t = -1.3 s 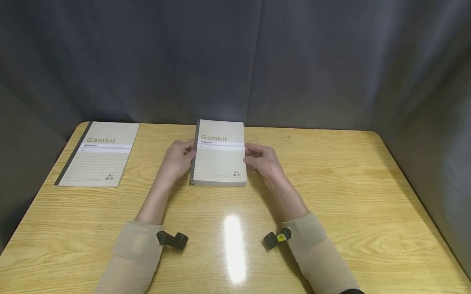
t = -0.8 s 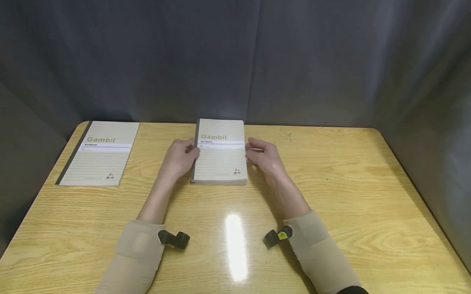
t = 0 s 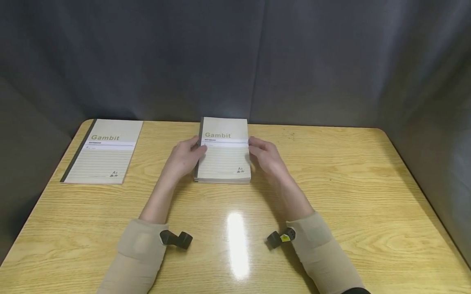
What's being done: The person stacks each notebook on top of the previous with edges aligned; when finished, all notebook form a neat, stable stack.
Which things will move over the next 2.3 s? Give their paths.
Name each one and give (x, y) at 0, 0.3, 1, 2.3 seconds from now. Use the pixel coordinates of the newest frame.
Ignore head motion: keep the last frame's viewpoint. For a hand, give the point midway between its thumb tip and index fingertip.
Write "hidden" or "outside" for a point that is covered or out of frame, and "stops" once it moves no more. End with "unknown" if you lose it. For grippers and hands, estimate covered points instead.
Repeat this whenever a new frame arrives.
right hand: (249, 143) (250, 142) (250, 142) (225, 122)

